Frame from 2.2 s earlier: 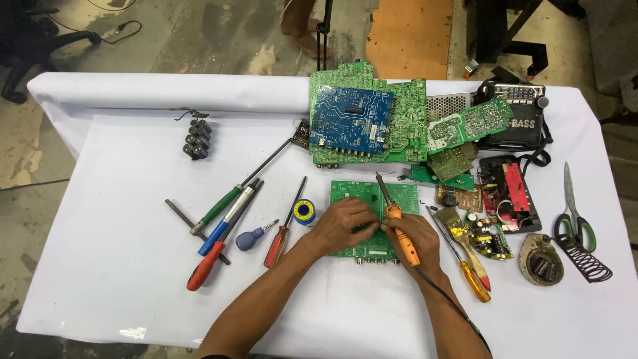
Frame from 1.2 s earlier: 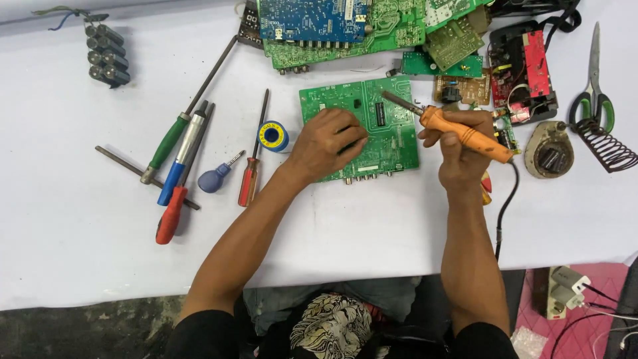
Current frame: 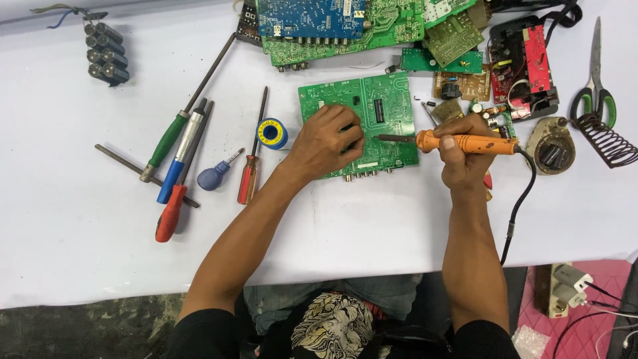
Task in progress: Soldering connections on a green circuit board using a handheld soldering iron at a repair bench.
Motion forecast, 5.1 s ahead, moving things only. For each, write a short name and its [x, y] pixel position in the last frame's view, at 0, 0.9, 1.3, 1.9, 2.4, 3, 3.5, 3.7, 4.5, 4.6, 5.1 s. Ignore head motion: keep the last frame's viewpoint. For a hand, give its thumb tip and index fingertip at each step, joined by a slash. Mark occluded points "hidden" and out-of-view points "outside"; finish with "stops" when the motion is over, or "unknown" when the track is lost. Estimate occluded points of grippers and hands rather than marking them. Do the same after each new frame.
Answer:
right hand: [446, 131]/[439, 130] [442, 135]/[436, 135] [442, 137]/[437, 136] [438, 139]/[435, 138] stops

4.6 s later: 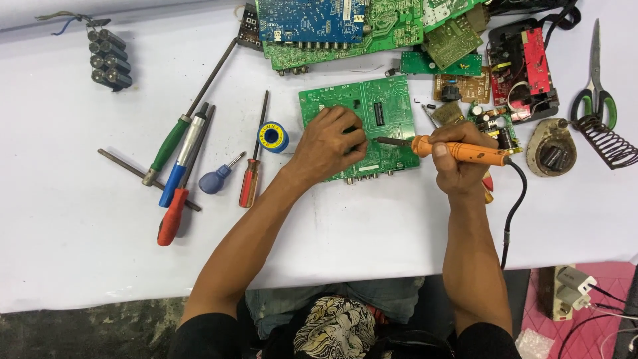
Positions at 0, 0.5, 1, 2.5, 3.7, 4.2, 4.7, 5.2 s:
orange-handled soldering iron: [437, 149] [437, 149] [434, 149] [452, 143] [448, 147] stops
left hand: [364, 139]/[357, 143] [363, 139]/[357, 144] [363, 137]/[357, 143] [369, 138]/[361, 142] [376, 138]/[367, 145] stops
right hand: [437, 141]/[434, 142] [437, 141]/[434, 140] [435, 142]/[432, 142] [456, 136]/[452, 136] [450, 137]/[447, 141] stops

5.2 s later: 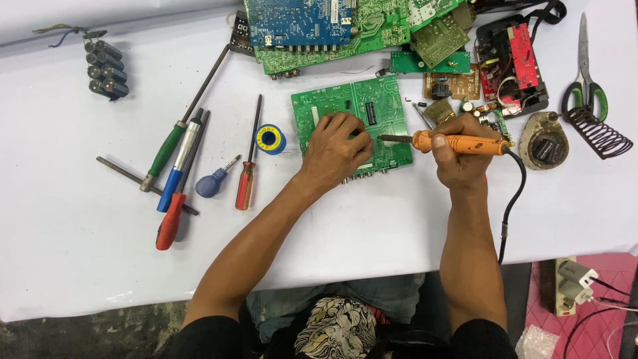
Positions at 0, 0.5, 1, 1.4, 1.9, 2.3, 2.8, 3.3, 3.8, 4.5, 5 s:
orange-handled soldering iron: [437, 143] [438, 142] [439, 143] [437, 143] [437, 144] [442, 126] [420, 129] stops
left hand: [370, 140]/[362, 144] [369, 139]/[362, 144] [367, 140]/[361, 144] [367, 140]/[361, 145] [368, 141]/[361, 144] [361, 126]/[357, 128] [350, 114]/[348, 113] stops
right hand: [438, 130]/[436, 137] [438, 131]/[437, 136] [440, 132]/[437, 136] [438, 132]/[434, 136] [437, 132]/[437, 138] [446, 122]/[441, 118] [426, 127]/[421, 121] [427, 129]/[423, 125] [427, 131]/[421, 127] [424, 129]/[420, 125] [428, 126]/[421, 123]

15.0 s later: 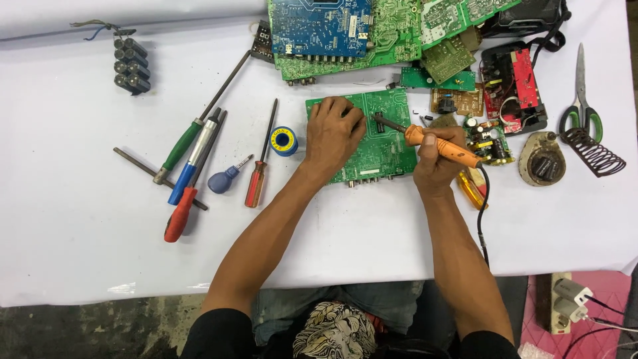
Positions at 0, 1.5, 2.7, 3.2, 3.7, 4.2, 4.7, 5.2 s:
right hand: [434, 131]/[427, 130] [435, 130]/[428, 129] [430, 130]/[425, 129] [419, 132]/[419, 133] [421, 134]/[421, 133] [423, 133]/[422, 133] stops

